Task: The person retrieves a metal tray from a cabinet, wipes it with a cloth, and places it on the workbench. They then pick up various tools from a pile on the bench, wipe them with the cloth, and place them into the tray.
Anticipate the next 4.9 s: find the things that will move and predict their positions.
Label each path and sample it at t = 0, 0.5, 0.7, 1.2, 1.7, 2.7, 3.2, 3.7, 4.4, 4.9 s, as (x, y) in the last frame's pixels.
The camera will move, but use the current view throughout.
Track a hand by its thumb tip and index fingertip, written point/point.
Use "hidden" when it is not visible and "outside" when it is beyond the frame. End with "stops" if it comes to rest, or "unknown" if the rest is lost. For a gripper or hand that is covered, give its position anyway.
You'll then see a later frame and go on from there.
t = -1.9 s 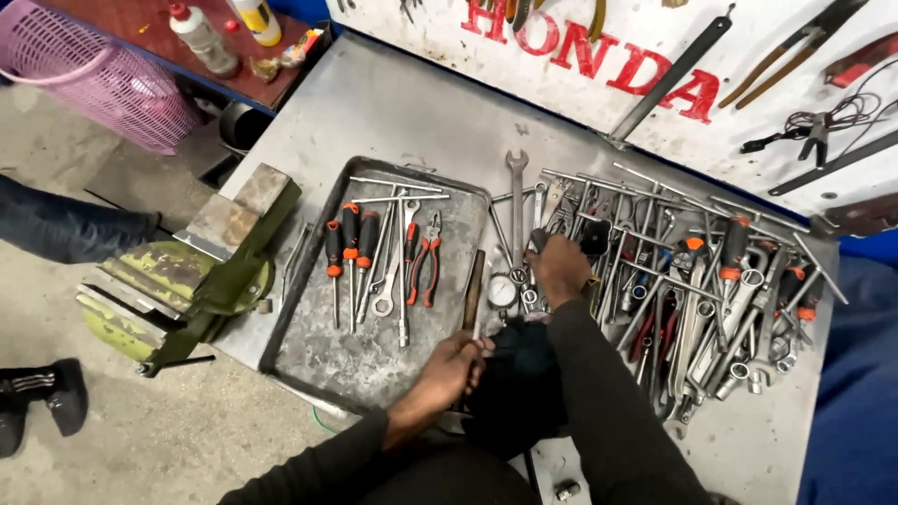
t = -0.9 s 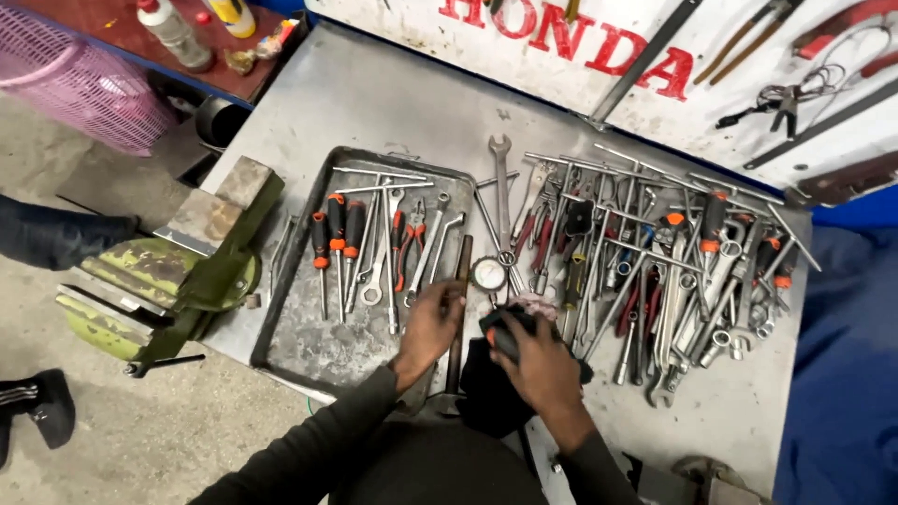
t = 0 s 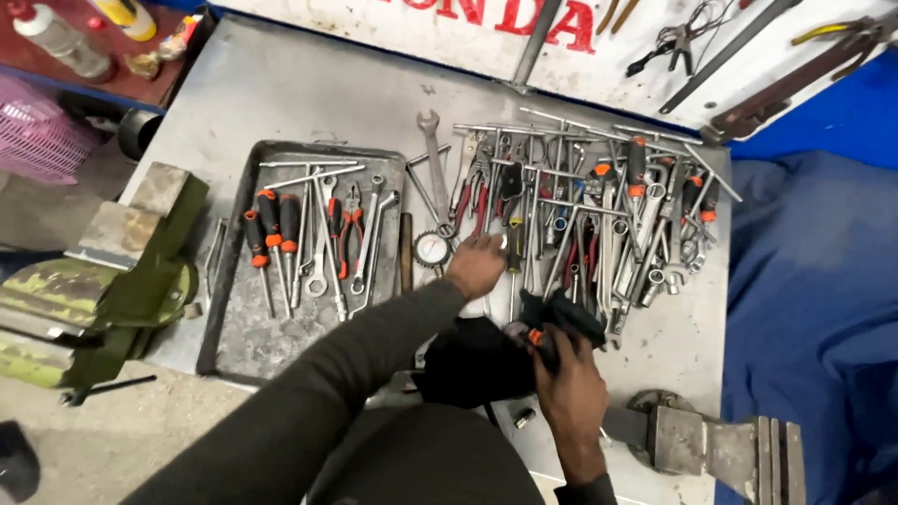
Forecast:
black and orange screwdriver: (539, 341) (479, 291) (469, 288) (388, 248) (539, 336) (550, 302) (585, 315) (569, 276) (572, 294) (537, 270)
black cloth: (474, 365) (474, 365) (474, 365) (474, 365) (494, 367) (430, 161) stops
dark green cloth: (564, 317) (567, 344) (567, 344) (567, 344) (562, 328) (462, 222) (445, 232) stops
T-handle socket wrench: hidden hidden hidden hidden hidden (568, 274) (568, 274) (568, 274) (551, 271) (521, 307)
small purple screwdriver: hidden hidden hidden hidden hidden hidden hidden hidden (500, 329) (468, 301)
steel combination wrench: (498, 250) (439, 228) (369, 213) (348, 238) (378, 252) stops
left hand: (494, 275)/(495, 262) (439, 215)/(428, 208) (386, 211)/(370, 215) (361, 283)/(360, 278) (468, 396)/(484, 336) (479, 252)/(470, 237) (534, 285)/(523, 273) (515, 286)/(522, 296) (517, 290)/(515, 318) (494, 289)/(487, 295)
right hand: (530, 352)/(546, 328) (480, 307)/(494, 297) (472, 310)/(490, 302) (372, 263)/(385, 267) (519, 345)/(551, 310) (533, 305)/(556, 295) (570, 330)/(581, 337) (559, 287)/(574, 262) (538, 295)/(551, 295) (514, 270)/(523, 277)

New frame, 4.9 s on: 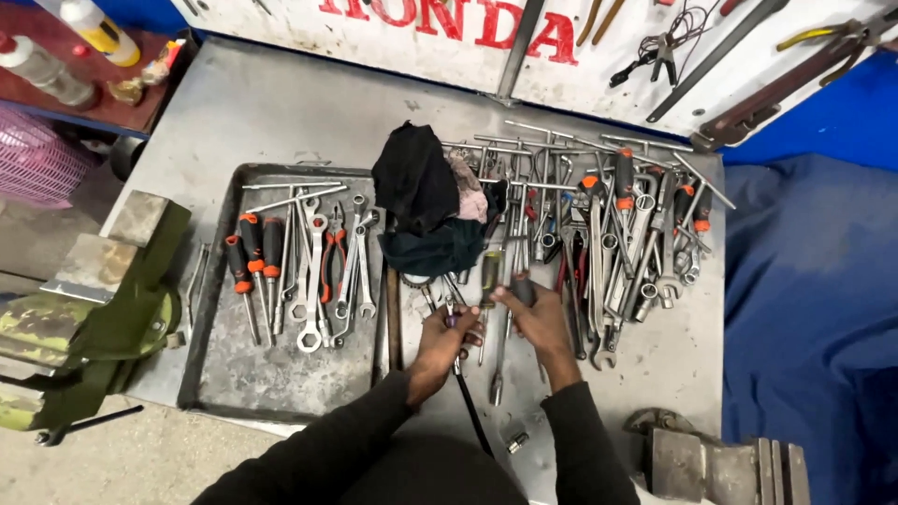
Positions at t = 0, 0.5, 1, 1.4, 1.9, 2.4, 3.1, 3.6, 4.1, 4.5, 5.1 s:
black and orange screwdriver: (522, 289) (533, 201) (543, 210) (533, 209) (584, 199) (490, 320) (329, 297) (507, 327) stops
T-handle socket wrench: (505, 330) (454, 291) (453, 295) stops
T-handle socket wrench: hidden hidden (541, 155) (538, 152) (564, 178) (442, 266) (320, 257) (333, 244) stops
small purple screwdriver: (452, 323) (453, 311) (448, 313) (447, 316) (448, 314) (387, 308) (296, 254) stops
bunch of long steel spanners: hidden hidden hidden hidden hidden hidden hidden (595, 268) (595, 268) (596, 268) (584, 289)
left hand: (479, 309)/(473, 315) (477, 299)/(471, 303) (469, 299)/(464, 304) (465, 300)/(464, 304) (465, 299)/(463, 305) (394, 313)/(385, 305) (279, 265)/(261, 243) (416, 317)/(414, 295) (501, 333)/(497, 315) (596, 318)/(601, 308) (611, 318)/(600, 329)
right hand: (498, 289)/(508, 296) (538, 224)/(543, 225) (536, 218)/(543, 228) (523, 215)/(531, 225) (558, 203)/(552, 212) (459, 343)/(451, 347) (285, 317)/(294, 337) (476, 333)/(496, 339) (635, 327)/(641, 321) (619, 294)/(632, 306) (625, 312)/(633, 327)

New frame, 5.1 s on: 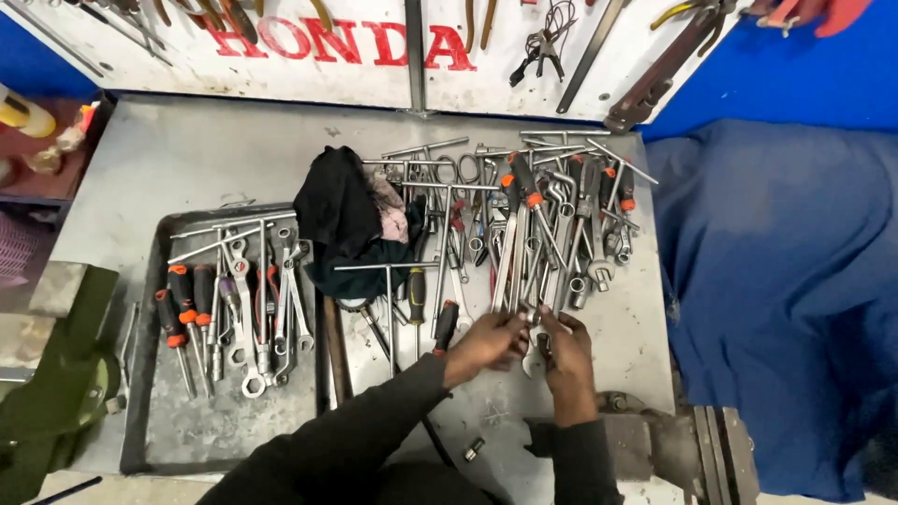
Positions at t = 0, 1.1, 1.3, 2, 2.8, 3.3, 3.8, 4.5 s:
bunch of long steel spanners: (516, 288) (502, 406) (470, 369) (421, 317) (423, 313) (452, 335) (458, 335) (455, 348)
large black and orange screwdriver: (511, 196) (511, 196) (511, 196) (511, 196) (511, 196) (511, 196) (511, 196) (435, 307)
left hand: (528, 315)/(526, 327) (487, 447)/(466, 467) (464, 416)/(474, 415) (435, 346)/(438, 356) (437, 333)/(438, 349) (461, 358)/(475, 362) (476, 360)/(477, 349) (474, 377)/(469, 382)
right hand: (543, 307)/(561, 319) (572, 347)/(568, 347) (556, 294)/(560, 289) (559, 309)/(569, 300) (539, 302)/(560, 312) (501, 376)/(492, 385) (511, 310)/(523, 311) (484, 367)/(490, 369)

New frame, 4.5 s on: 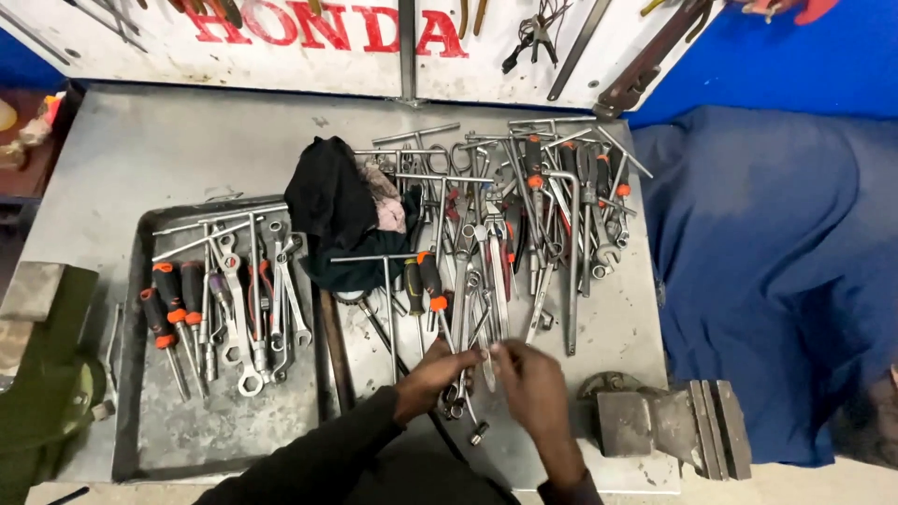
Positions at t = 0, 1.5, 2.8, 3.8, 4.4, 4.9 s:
bunch of long steel spanners: (462, 330) (407, 342) (216, 336) (182, 346) stops
large black and orange screwdriver: (435, 292) (377, 304) (219, 304) (232, 318) stops
left hand: (482, 357)/(477, 362) (422, 366)/(408, 381) (212, 402)/(193, 385) (411, 307)/(404, 276) (572, 220)/(581, 208) (580, 209)/(583, 197)
right hand: (493, 345)/(497, 348) (490, 279)/(508, 265) (283, 357)/(304, 375) (459, 288)/(464, 289) (634, 224)/(639, 219) (623, 216)/(625, 221)

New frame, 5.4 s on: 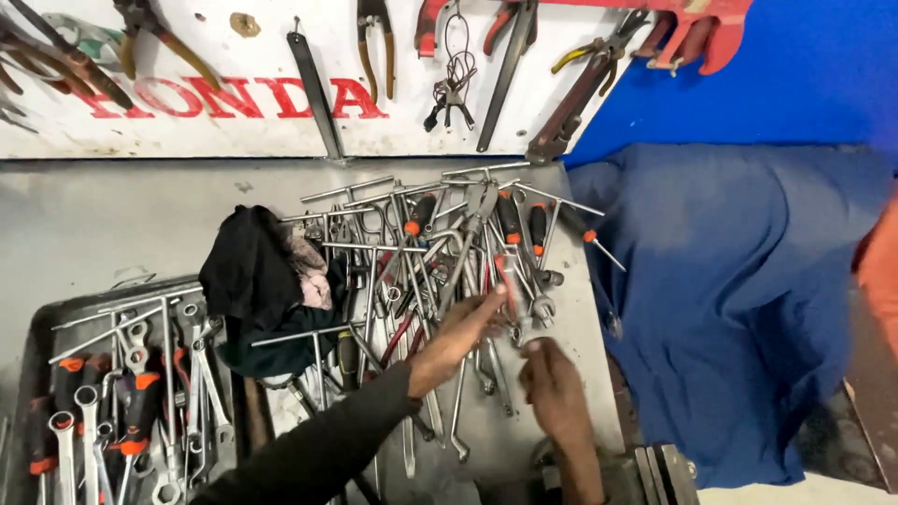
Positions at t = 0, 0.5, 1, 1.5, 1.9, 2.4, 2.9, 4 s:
black and orange screwdriver: (581, 227) (576, 223) (458, 286) (448, 287) (431, 311) (428, 310) (427, 350) (394, 355)
black and orange screwdriver: (537, 231) (537, 231) (545, 225) (466, 264) (446, 290) (440, 286) (443, 330) (407, 326)
black and orange screwdriver: (509, 219) (509, 219) (509, 219) (509, 219) (509, 219) (509, 219) (509, 219) (481, 294)
T-handle socket wrench: (558, 201) (558, 201) (558, 201) (558, 201) (552, 216) (445, 249) (448, 278) (397, 336)
long steel combination wrench: hidden hidden hidden (528, 260) (528, 260) (519, 223) (518, 232) (559, 295)
left hand: (504, 292)/(513, 316) (477, 284)/(498, 297) (485, 275)/(476, 290) (472, 253)/(479, 264) (463, 283)/(462, 285) (448, 282)/(455, 277) (454, 325)/(465, 326) (407, 340)/(434, 325)
right hand: (540, 342)/(526, 363) (582, 252)/(593, 250) (542, 224)/(562, 223) (533, 216)/(537, 224) (553, 220)/(568, 229) (446, 243)/(452, 238) (527, 273)/(532, 260) (473, 294)/(485, 277)

